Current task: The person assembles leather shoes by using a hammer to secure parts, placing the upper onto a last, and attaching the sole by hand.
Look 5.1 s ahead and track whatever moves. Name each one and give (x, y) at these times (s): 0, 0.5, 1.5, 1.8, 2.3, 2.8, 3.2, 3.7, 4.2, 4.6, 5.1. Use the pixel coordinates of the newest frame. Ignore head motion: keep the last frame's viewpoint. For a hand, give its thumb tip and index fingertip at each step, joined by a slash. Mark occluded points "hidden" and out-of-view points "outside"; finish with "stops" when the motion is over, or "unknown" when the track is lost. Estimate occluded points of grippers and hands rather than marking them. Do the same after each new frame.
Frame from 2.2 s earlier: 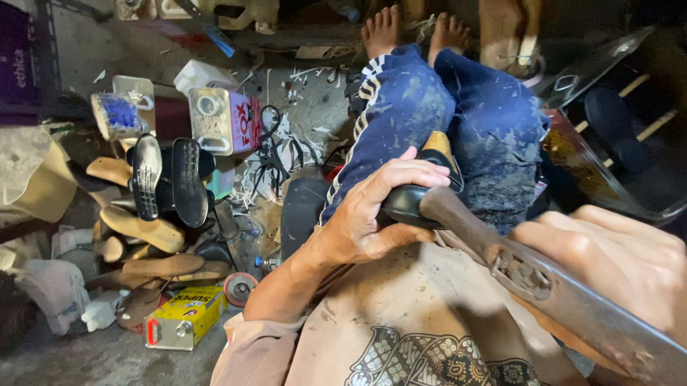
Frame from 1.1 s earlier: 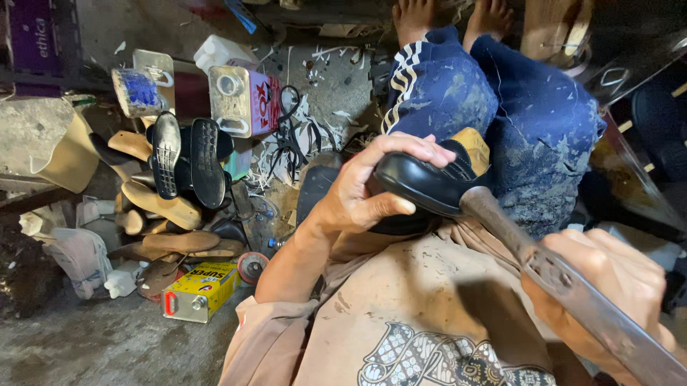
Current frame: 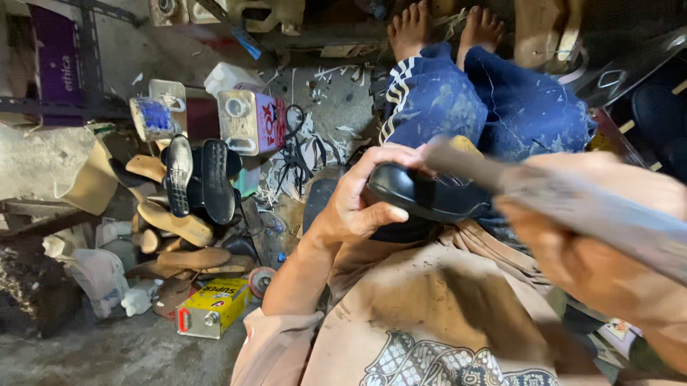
black leather shoe on wooden last: (435, 188) (436, 194) (531, 144) (531, 142) (527, 142) (527, 145) (531, 148) (534, 152) (535, 160) (500, 180) (500, 182)
cobbler's hammer: (558, 202) (588, 163) outside outside outside outside outside outside outside (662, 263) (615, 293)
left hand: (402, 211)/(414, 163) (419, 228)/(424, 175) (590, 159)/(599, 116) (588, 156)/(594, 112) (576, 161)/(592, 117) (573, 167)/(593, 121) (579, 170)/(594, 123) (577, 172)/(589, 128) (576, 176)/(583, 137) (529, 201)/(528, 162) (533, 204)/(529, 169)
right hand: (523, 205)/(515, 213) (531, 193)/(531, 162) (641, 255)/(625, 254) (653, 245)/(624, 252) (647, 238)/(645, 238) (650, 232)/(630, 251) (662, 236)/(638, 251) (668, 237)/(656, 248) (667, 248)/(641, 245) (619, 261)/(594, 287) (572, 283)/(565, 289)

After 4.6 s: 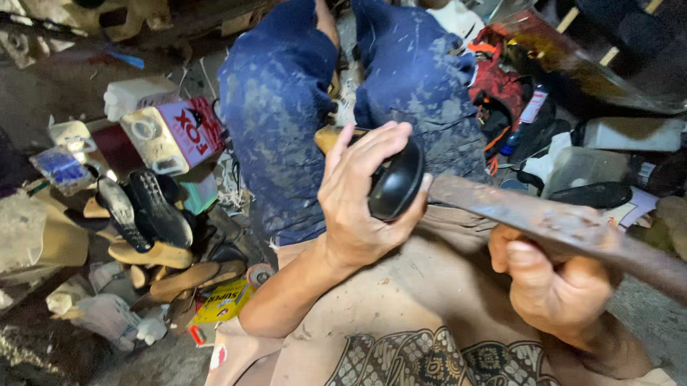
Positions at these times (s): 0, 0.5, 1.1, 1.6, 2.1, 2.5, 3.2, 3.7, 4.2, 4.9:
black leather shoe on wooden last: (381, 169) (382, 172) (382, 171) (380, 172) (380, 173) (377, 170) (379, 171) (381, 170) (382, 170) (388, 156)
cobbler's hammer: (564, 225) (534, 256) (519, 242) (524, 234) (536, 228) (543, 204) (527, 200) (525, 238) (537, 253) (511, 263)
left hand: (422, 181)/(400, 143) (425, 185)/(407, 149) (422, 211)/(405, 153) (421, 205)/(403, 157) (420, 207)/(402, 163) (420, 200)/(401, 167) (420, 209)/(403, 167) (424, 187)/(404, 156) (428, 177)/(411, 146) (433, 163)/(421, 119)
right hand: (514, 238)/(506, 260) (486, 259)/(489, 258) (486, 255)/(498, 227) (495, 247)/(506, 228) (498, 240)/(505, 249) (504, 225)/(498, 251) (504, 225)/(492, 222) (496, 252)/(500, 234) (494, 255)/(503, 238) (494, 236)/(510, 266)

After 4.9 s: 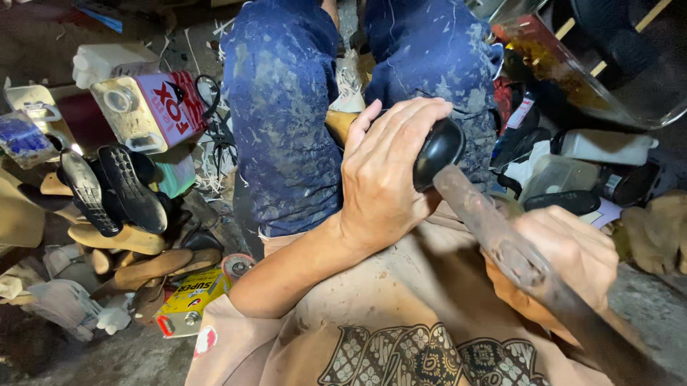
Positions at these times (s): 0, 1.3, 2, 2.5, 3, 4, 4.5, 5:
black leather shoe on wooden last: (406, 146) (402, 166) (406, 196) (382, 198) (375, 204) (279, 321) (211, 227) (209, 216)
cobbler's hammer: (517, 263) (566, 213) (635, 164) (533, 254) (536, 257) (479, 198) (476, 187) (468, 167)
left hand: (454, 156)/(445, 109) (469, 191)/(475, 154) (458, 235)/(458, 184) (421, 235)/(431, 189) (422, 245)/(422, 193) (316, 369)/(281, 236) (144, 218)/(194, 186) (157, 211)/(199, 184)
right hand: (503, 236)/(516, 266) (557, 244)/(589, 280) (598, 182)/(583, 198) (511, 268)/(528, 270) (513, 261)/(526, 270) (471, 207)/(477, 229) (463, 198)/(489, 204) (463, 181)/(494, 186)

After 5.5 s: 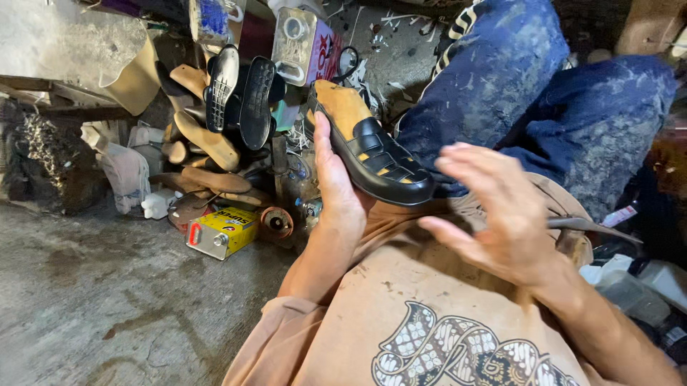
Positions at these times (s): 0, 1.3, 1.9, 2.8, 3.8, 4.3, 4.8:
black leather shoe on wooden last: (367, 145) (366, 151) (379, 164) (427, 143) (439, 160) (534, 170) (529, 146)
left hand: (319, 117)/(349, 103) (331, 113)/(381, 119) (347, 118)/(398, 118) (397, 151)/(394, 99) (430, 139)/(441, 84) (527, 211)/(554, 144) (511, 191)/(538, 98)
right hand: (424, 220)/(447, 166) (450, 222)/(469, 164) (407, 255)/(399, 211) (536, 200)/(532, 168) (673, 170)/(664, 136) outside outside

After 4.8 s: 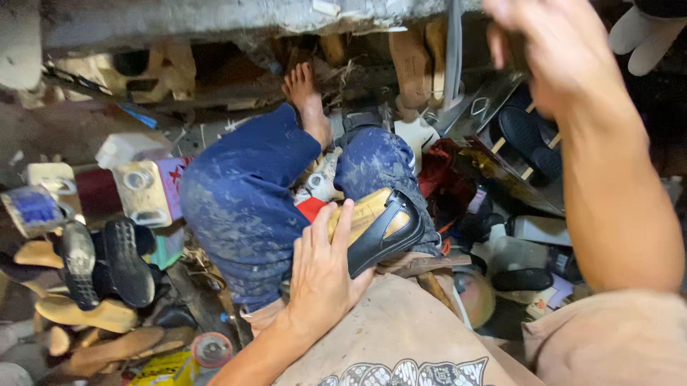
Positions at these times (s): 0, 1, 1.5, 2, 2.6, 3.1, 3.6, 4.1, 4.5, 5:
black leather shoe on wooden last: (363, 234) (367, 226) (390, 206) (376, 216) (358, 231) (373, 219) (387, 220) (338, 257) (309, 260) (303, 261)
black rubber sole: (531, 139) (533, 131) (544, 127) (448, 228) (571, 112) (529, 134) stops
metal pincers: (454, 48) (424, 260) (424, 260) (424, 260) (424, 260) (424, 260) (424, 260) (456, 288) (451, 293) (442, 291)
left hand: (371, 268)/(347, 202) (375, 266)/(343, 201) (400, 251)/(358, 181) (390, 128)/(459, 132) (351, 203)/(340, 157) (388, 256)/(347, 186) (394, 260)/(362, 179) (349, 278)/(342, 228) (341, 253)/(371, 234) (347, 258)/(373, 236)
right hand: (505, 13)/(510, 48) (530, 160)/(556, 127) (542, 160)/(566, 129) (494, 231)/(433, 253) (569, 173)/(599, 94) (526, 163)/(550, 132) (464, 234)/(467, 227) (456, 302)/(455, 290) (464, 318)/(462, 319) (456, 314)/(437, 316)

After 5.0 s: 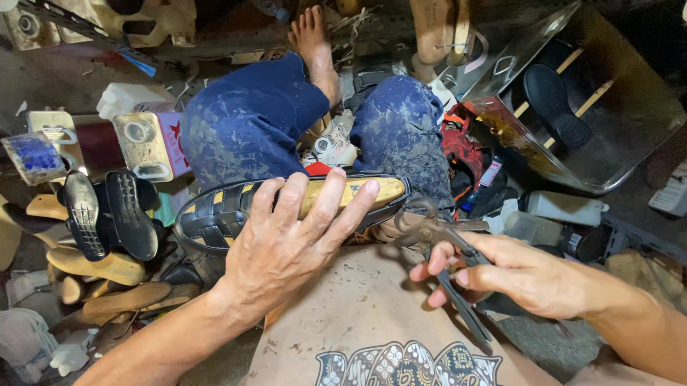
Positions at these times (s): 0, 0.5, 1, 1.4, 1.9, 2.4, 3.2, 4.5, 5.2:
black leather shoe on wooden last: (292, 209) (307, 194) (290, 190) (299, 185) (363, 195) (365, 174) (342, 155) stops
cobbler's hammer: (451, 229) (451, 229) (451, 229) (451, 229) (432, 238) (646, 208) (433, 221) (433, 221) (521, 116)
metal pincers: (442, 252) (458, 231) outside outside hidden hidden hidden hidden hidden
left hand: (341, 209)/(370, 186) (323, 232)/(285, 147) (300, 225)/(247, 146) (314, 226)/(266, 140) (355, 235)/(360, 141) (372, 213)/(382, 133) (370, 171)/(356, 137) (383, 158)/(360, 120) (375, 166)/(363, 119)
right hand: (455, 277)/(436, 279) (469, 265)/(481, 283) (579, 35)/(576, 20) outside (420, 262)/(439, 254) (566, 215)/(545, 223) (452, 220)/(470, 216) (448, 240)/(465, 230) (495, 136)/(480, 132)

